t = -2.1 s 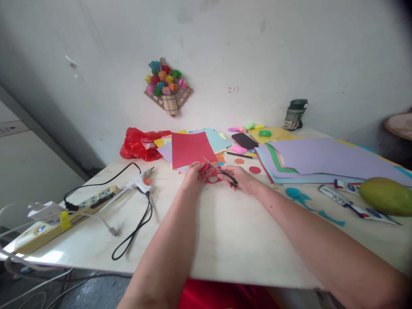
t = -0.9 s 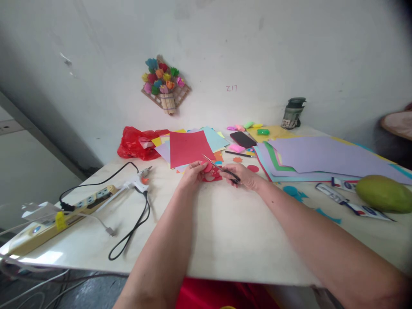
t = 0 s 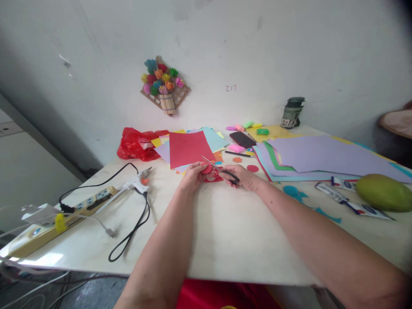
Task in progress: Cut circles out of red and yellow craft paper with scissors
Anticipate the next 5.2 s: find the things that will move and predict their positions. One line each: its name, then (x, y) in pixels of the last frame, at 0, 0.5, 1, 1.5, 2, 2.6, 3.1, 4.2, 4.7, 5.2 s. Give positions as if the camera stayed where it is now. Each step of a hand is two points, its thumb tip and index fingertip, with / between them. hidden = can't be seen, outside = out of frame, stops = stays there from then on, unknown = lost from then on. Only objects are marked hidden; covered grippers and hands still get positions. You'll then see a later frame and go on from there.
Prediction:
black-handled scissors: (220, 170) (220, 169) (220, 170) (222, 169) (219, 170) (213, 179) (210, 186) (210, 184) (209, 183) (215, 171)
small red paper circle: (207, 169) (207, 169) (206, 169) (205, 159) (201, 155) (198, 165) (210, 170) (235, 171) (235, 171) hidden
red paper scrap with cutouts: (213, 178) (213, 178) (213, 178) (213, 178) (213, 178) (213, 178) (213, 178) (213, 178) (213, 178) (205, 163)
left hand: (209, 165)/(206, 167) (209, 165)/(207, 167) (209, 164)/(207, 167) (203, 160)/(201, 162) (198, 157)/(197, 159) (199, 159)/(199, 162) (211, 161)/(208, 170) (194, 163)/(194, 164) stops
right hand: (218, 174)/(218, 177) (217, 176)/(218, 177) (217, 177)/(217, 176) (217, 173)/(220, 174) (216, 177)/(218, 172) (217, 184)/(216, 177) (215, 177)/(215, 177) (217, 184)/(214, 180) (217, 190)/(212, 184) unknown

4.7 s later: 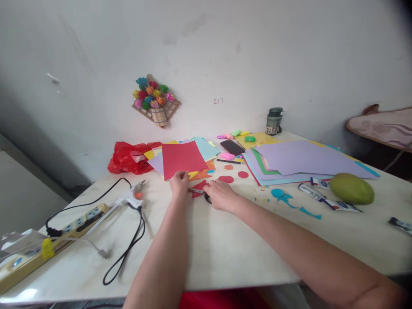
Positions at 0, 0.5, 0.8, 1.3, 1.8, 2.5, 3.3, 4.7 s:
black-handled scissors: (203, 193) (208, 180) (211, 172) (212, 174) (217, 175) (223, 169) (221, 172) (212, 181)
red paper scrap with cutouts: (198, 188) (198, 176) (199, 172) (199, 179) (198, 177) (206, 177) (206, 179) (193, 172)
left hand: (186, 173)/(187, 174) (188, 176)/(188, 172) (197, 179)/(197, 168) (199, 178)/(198, 179) (198, 175)/(195, 178) (208, 177)/(205, 179) (190, 168)/(188, 167) (195, 169)/(192, 175)

